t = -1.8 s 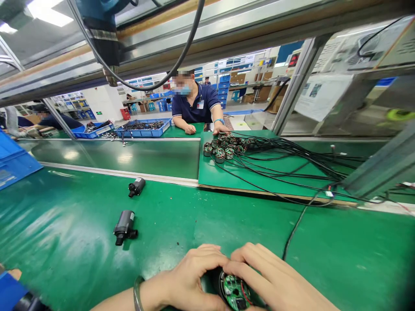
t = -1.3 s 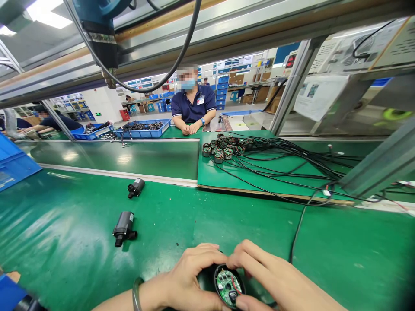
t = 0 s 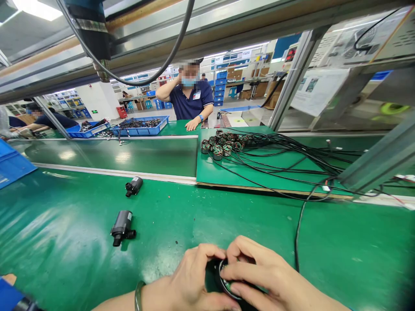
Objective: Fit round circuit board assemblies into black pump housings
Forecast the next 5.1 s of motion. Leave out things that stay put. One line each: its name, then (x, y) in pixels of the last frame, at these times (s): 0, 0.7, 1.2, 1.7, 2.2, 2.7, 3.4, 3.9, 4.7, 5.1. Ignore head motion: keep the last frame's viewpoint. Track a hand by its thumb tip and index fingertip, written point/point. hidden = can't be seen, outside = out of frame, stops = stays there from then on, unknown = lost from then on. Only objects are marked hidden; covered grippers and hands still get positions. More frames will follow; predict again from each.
black pump housing: (220, 278) (230, 283) (231, 282) (233, 284) (231, 282) (234, 286) (228, 282) (228, 280) (226, 285) (225, 285)
left hand: outside/(224, 255) outside/(236, 287) outside/(246, 294) outside/(244, 295) outside/(240, 292) outside/(244, 298) (239, 291)/(229, 274) (257, 301)/(241, 274) (250, 300)/(233, 253) (246, 297)/(223, 244)
right hand: (229, 283)/(226, 281) (232, 268)/(230, 269) (242, 272)/(225, 264) (234, 270)/(228, 270) (227, 268)/(221, 267) (237, 272)/(226, 274) (243, 278)/(230, 277) (235, 267)/(230, 275) (219, 275)/(220, 273) (228, 276)/(227, 278)

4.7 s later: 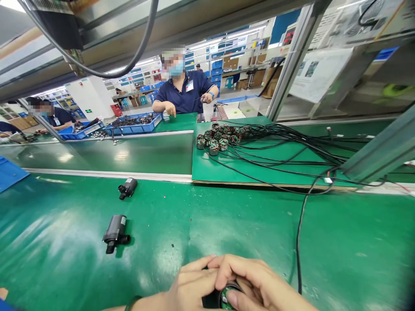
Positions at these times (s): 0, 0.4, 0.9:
black pump housing: (222, 296) (221, 296) (215, 288)
round green circuit board assembly with cable: (230, 299) (231, 299) (224, 290)
left hand: (248, 310)/(229, 259) (244, 306)/(219, 249) outside/(212, 265)
right hand: (213, 288)/(216, 282) (224, 287)/(224, 288) (203, 272)/(199, 247)

